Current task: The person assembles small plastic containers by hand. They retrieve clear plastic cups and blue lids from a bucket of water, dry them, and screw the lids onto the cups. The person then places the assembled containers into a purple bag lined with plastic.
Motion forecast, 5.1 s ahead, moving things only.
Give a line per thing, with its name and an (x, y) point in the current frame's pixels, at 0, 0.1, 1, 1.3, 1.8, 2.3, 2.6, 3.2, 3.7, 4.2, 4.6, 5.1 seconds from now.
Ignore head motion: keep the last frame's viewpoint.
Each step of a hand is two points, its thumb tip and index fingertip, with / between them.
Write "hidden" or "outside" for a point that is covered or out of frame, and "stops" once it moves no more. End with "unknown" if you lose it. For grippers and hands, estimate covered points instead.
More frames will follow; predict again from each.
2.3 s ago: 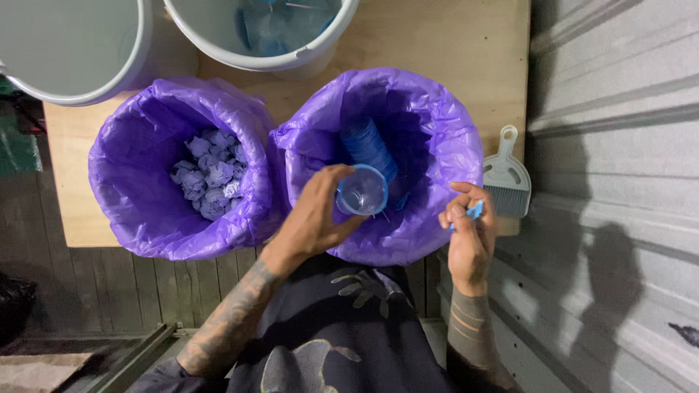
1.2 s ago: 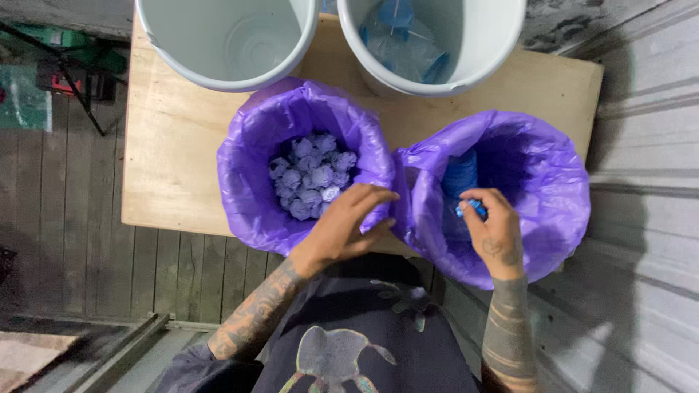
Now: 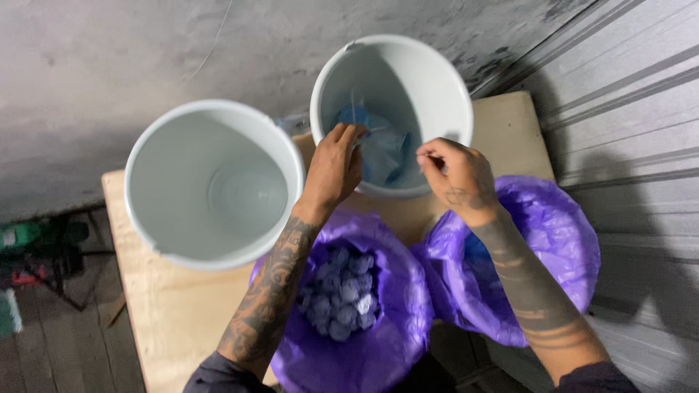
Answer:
clear plastic cup with blue printed lid: hidden hidden hidden hidden (402, 129) (501, 262) (579, 304) (612, 340) (553, 350) (505, 386) (490, 383) (476, 361)
left hand: (355, 152)/(364, 132) (353, 141)/(363, 126) (354, 150)/(357, 148) (355, 150)/(358, 147) (385, 164)/(360, 106) (498, 290)/(476, 224) (556, 323)/(543, 275) (600, 358)/(559, 291) (539, 362)/(502, 293) outside/(470, 314) outside/(484, 332) (454, 383)/(464, 328)
right hand: (419, 158)/(421, 153) (410, 142)/(412, 140) (392, 146)/(391, 133) (395, 141)/(398, 133) (407, 142)/(402, 98) (539, 313)/(513, 197) (625, 356)/(591, 248) outside/(648, 320) outside/(628, 354) outside outside outside

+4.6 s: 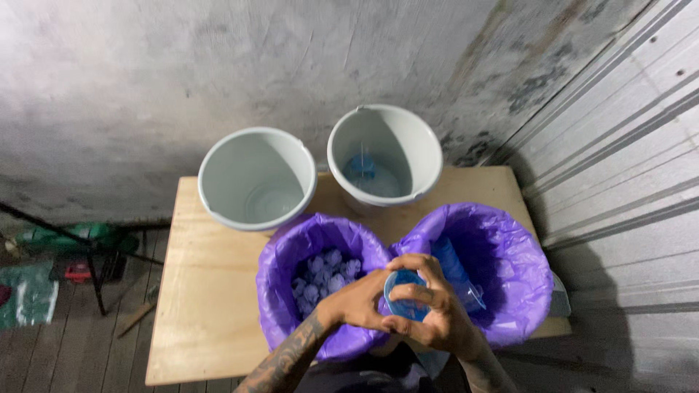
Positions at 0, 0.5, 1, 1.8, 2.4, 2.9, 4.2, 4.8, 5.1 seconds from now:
clear plastic cup with blue printed lid: (405, 295) (405, 295) (451, 285) (510, 254) (514, 270) (518, 280) (513, 284) stops
left hand: (396, 331)/(415, 281) (394, 330)/(409, 294) (442, 312)/(459, 281) (519, 282)/(512, 226) (513, 298)/(506, 240) (518, 308)/(518, 259) (518, 313)/(518, 259) (522, 318)/(529, 271) (515, 316)/(524, 278)
right hand: (382, 327)/(394, 299) (386, 328)/(405, 316) (458, 306)/(462, 300) (520, 244)/(520, 241) (510, 272)/(510, 260) (515, 282)/(514, 273) (513, 289)/(513, 287) (519, 296)/(515, 292) (521, 289)/(518, 286)

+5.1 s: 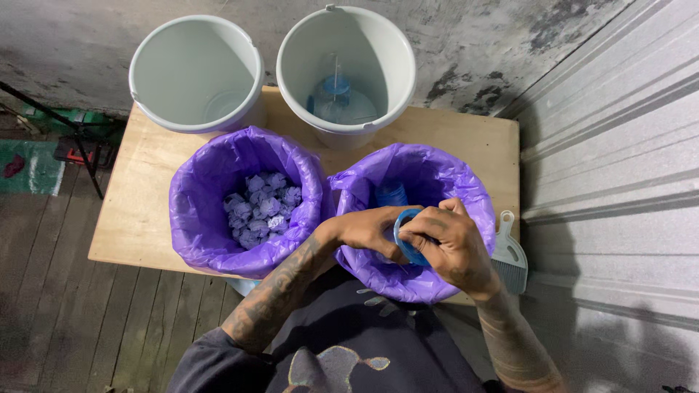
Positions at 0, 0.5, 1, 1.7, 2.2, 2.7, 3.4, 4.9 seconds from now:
clear plastic cup with blue printed lid: (410, 236) (417, 233) (417, 238) (412, 238) (416, 243) (418, 254) (416, 258) (418, 242)
left hand: (400, 265)/(432, 229) (420, 261)/(437, 196) (422, 268)/(442, 210) (413, 267)/(437, 211) (417, 281)/(439, 225) (415, 289)/(437, 245) (409, 293)/(437, 254) (417, 267)/(441, 213)
right hand: (404, 237)/(405, 235) (419, 221)/(420, 218) (415, 232)/(417, 226) (412, 236)/(413, 227) (416, 242)/(417, 234) (416, 255)/(412, 250) (416, 266)/(412, 260) (418, 245)/(418, 238)

